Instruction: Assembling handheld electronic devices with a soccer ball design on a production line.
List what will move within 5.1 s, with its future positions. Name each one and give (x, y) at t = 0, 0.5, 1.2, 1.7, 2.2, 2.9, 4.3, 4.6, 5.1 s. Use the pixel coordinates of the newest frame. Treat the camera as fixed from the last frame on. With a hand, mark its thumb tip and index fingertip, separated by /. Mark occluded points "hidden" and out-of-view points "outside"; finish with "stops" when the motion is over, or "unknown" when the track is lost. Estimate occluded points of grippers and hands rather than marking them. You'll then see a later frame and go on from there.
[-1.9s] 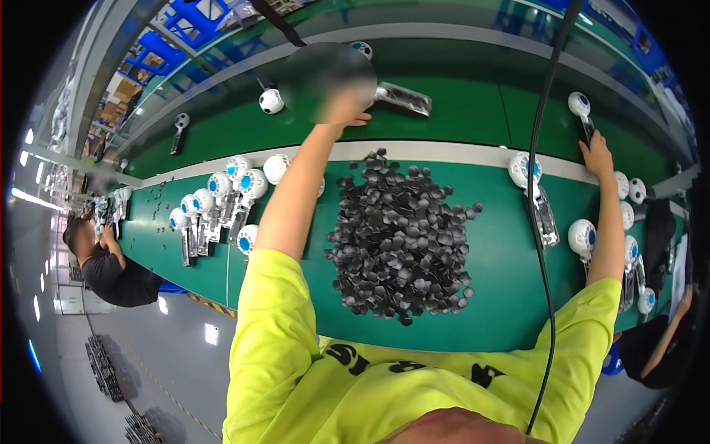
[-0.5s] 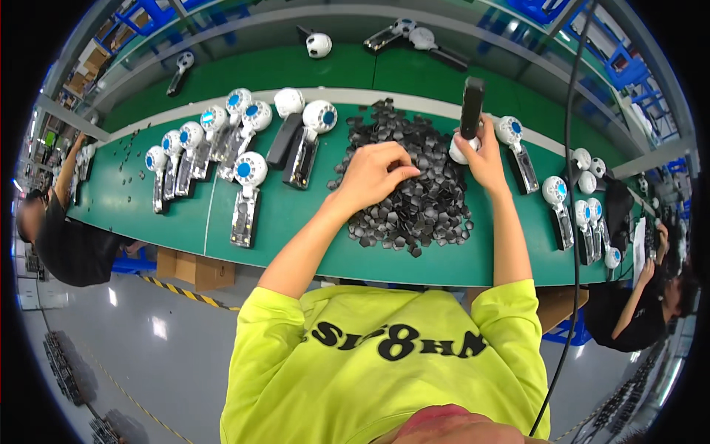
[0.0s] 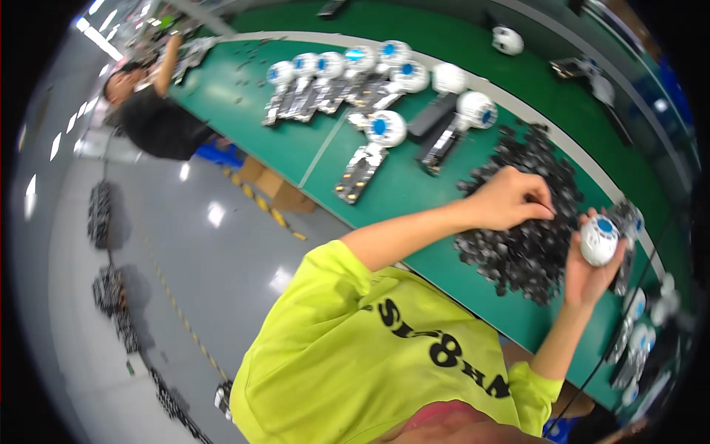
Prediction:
handheld fan with white soccer-ball head and black handle: (605, 235) (601, 230) (560, 274) (586, 257) (590, 255) (606, 226) (608, 250) (605, 241) (611, 232)
small black pentagon piece: hidden hidden hidden hidden hidden hidden hidden (561, 263) (575, 248)
left hand: (543, 216)/(542, 211) (542, 228)/(542, 223) (536, 257)/(537, 250) (544, 252)/(546, 236) (568, 270)/(579, 224) (549, 181)/(550, 169) (558, 252)/(558, 247) (559, 253)/(566, 226) (564, 202)/(569, 175)
right hand: (620, 239)/(603, 209) (564, 247)/(604, 202) (540, 258)/(558, 228) (551, 268)/(569, 222) (558, 261)/(572, 229) (597, 232)/(610, 210) (536, 265)/(566, 239) (540, 256)/(565, 237) (564, 245)/(583, 231)

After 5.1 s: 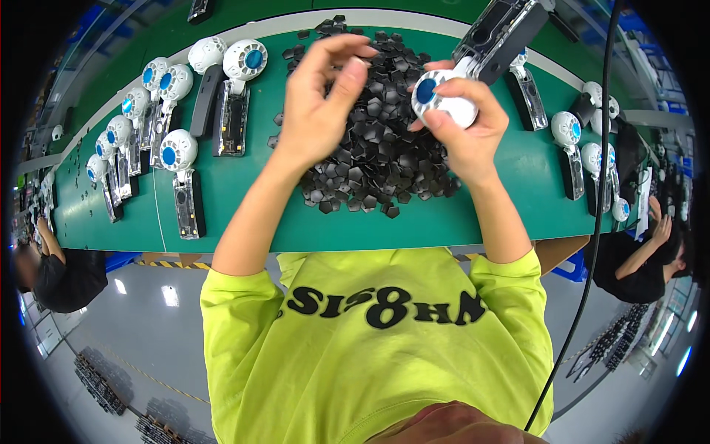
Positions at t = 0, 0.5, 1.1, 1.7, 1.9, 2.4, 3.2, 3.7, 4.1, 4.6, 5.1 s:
handheld fan with white soccer-ball head and black handle: (472, 67) (456, 58) (441, 69) (442, 89) (445, 89) (476, 57) (584, 99) outside outside (437, 7) (439, 15)
small black pentagon piece: (438, 113) (447, 89) (437, 109) (442, 138) (445, 140) (476, 64) hidden hidden hidden hidden hidden
left hand: (375, 76)/(368, 43) (355, 83)/(360, 73) (401, 122)/(397, 114) (422, 153)/(428, 90) (425, 149)/(431, 93) (317, 81)/(318, 69) (437, 122)/(435, 125) outside (422, 12)/outside outside outside
right hand: (418, 119)/(430, 90) (420, 105)/(436, 62) (398, 145)/(419, 76) (410, 154)/(421, 103) (410, 153)/(425, 103) (445, 97)/(476, 44) (613, 156)/(614, 91) outside outside outside outside

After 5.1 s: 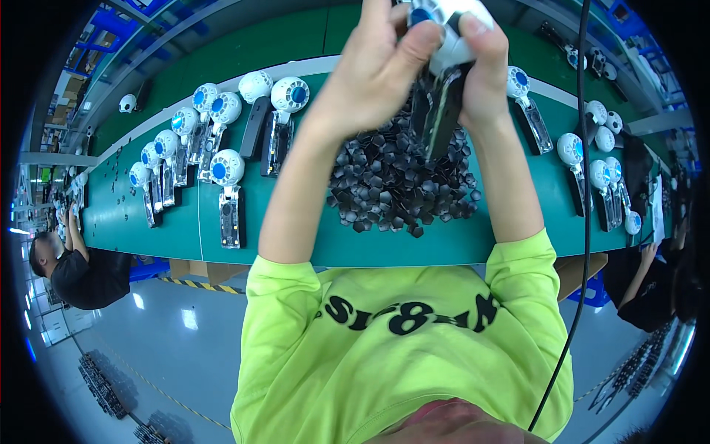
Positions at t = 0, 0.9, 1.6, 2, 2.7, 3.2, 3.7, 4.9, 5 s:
handheld fan with white soccer-ball head and black handle: (446, 61) (468, 72) (445, 68) (447, 73) (333, 120) (284, 92) (448, 14) (492, 33) (492, 33)
handheld fan with white soccer-ball head and black handle: (528, 108) (528, 108) (528, 108) (528, 108) (528, 108) (528, 108) (528, 108) (522, 62) (495, 56)
left hand: (446, 33)/outside (385, 88)/(395, 77) (413, 73)/(412, 66) (417, 73)/(405, 34) (454, 122)/(434, 47) (399, 65)/outside (375, 99)/(376, 72) (395, 94)/(381, 87) (396, 101)/(382, 94)
right hand: (459, 17)/(429, 5) (459, 9)/(422, 29) (432, 30)/(411, 25) (429, 39)/(405, 27) (429, 123)/(405, 82) (431, 96)/(434, 60) (481, 37)/(468, 34) (517, 57)/(514, 32) (503, 39)/(486, 24)

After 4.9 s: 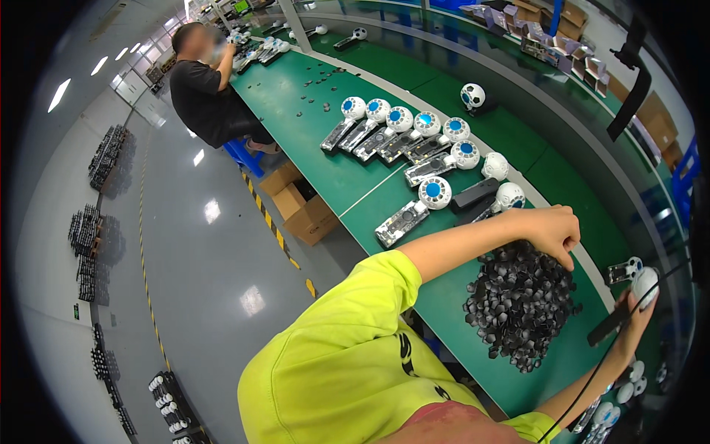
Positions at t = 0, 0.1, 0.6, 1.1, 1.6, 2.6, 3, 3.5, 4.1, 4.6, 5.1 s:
handheld fan with white soccer-ball head and black handle: (630, 302) (624, 289) (610, 282) (610, 278) (627, 275) (635, 251) (631, 271) (626, 274) (637, 274) (639, 290) (633, 285)
left hand: (559, 261)/(557, 249) (559, 267)/(557, 255) (589, 252)/(589, 242) (583, 257)/(591, 249) (584, 284)/(586, 278) (583, 279)/(582, 269) (584, 286)/(586, 281) (582, 286)/(585, 271) (596, 297)/(610, 265) (588, 299)/(591, 291) (588, 315)/(618, 256)
right hand: (630, 296)/(640, 277) (633, 281)/(633, 261) (628, 267)/(620, 247) (616, 264)/(619, 241) (626, 271)/(637, 248) (621, 275)/(636, 250) (568, 305)/(607, 271) (561, 298)/(599, 276) (576, 293)/(607, 264) (571, 302)/(606, 283) (571, 303)/(605, 283)

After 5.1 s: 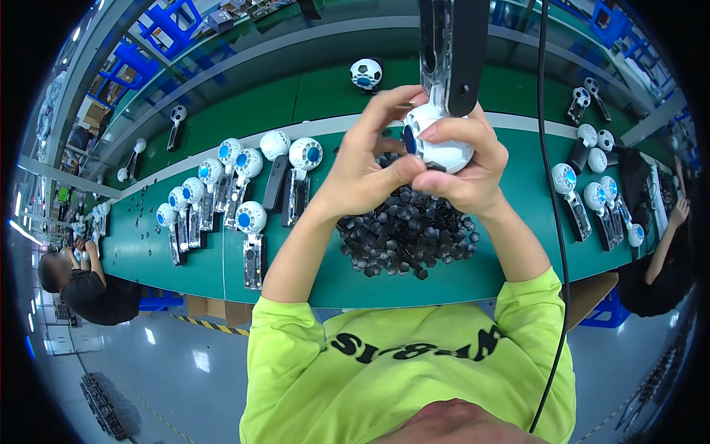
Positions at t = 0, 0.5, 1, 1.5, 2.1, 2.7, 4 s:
handheld fan with white soccer-ball head and black handle: (446, 105) (447, 106) (443, 120) (462, 77) (442, 82) (423, 91) (411, 112)
left hand: (440, 180)/(417, 95) (451, 200)/(422, 97) (454, 209)/(424, 106) (397, 182)/(400, 173) (396, 157)/(400, 152) (418, 156)/(407, 147) (413, 164)/(393, 108)
right hand: (401, 195)/(413, 141) (410, 175)/(425, 137) (413, 185)/(419, 154) (451, 117)/(451, 67) (452, 117)/(447, 71) (410, 154)/(425, 86) (396, 182)/(394, 125)

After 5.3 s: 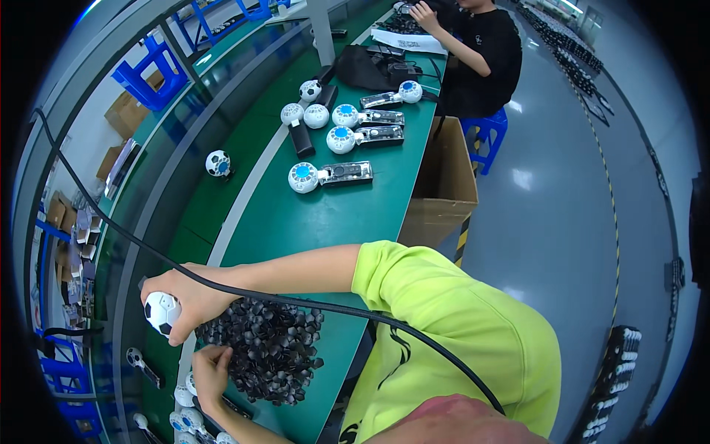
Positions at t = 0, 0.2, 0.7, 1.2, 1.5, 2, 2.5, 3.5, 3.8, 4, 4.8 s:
handheld fan with white soccer-ball head and black handle: (163, 311) (162, 311) (172, 276) (174, 280) (175, 292) (181, 273) (201, 235) (183, 296) (172, 321) (172, 329) (178, 330)
left hand: (228, 359)/(225, 356) (199, 358)/(194, 347) (215, 341)/(215, 336) (227, 326)/(225, 323) (232, 330)/(229, 329) (223, 321)/(222, 321) (235, 289)/(235, 290) (194, 332)/(189, 339) (201, 337)/(193, 352) (205, 340)/(197, 358) (210, 343)/(198, 349)
right hand: (185, 343)/(160, 311) (186, 340)/(157, 310) (171, 302)/(163, 281) (190, 299)/(168, 279) (181, 302)/(164, 283) (164, 267)/(159, 262) (186, 225)/(182, 229) (165, 283)/(156, 259) (185, 337)/(154, 293) (190, 349)/(155, 304) (198, 351)/(163, 299)

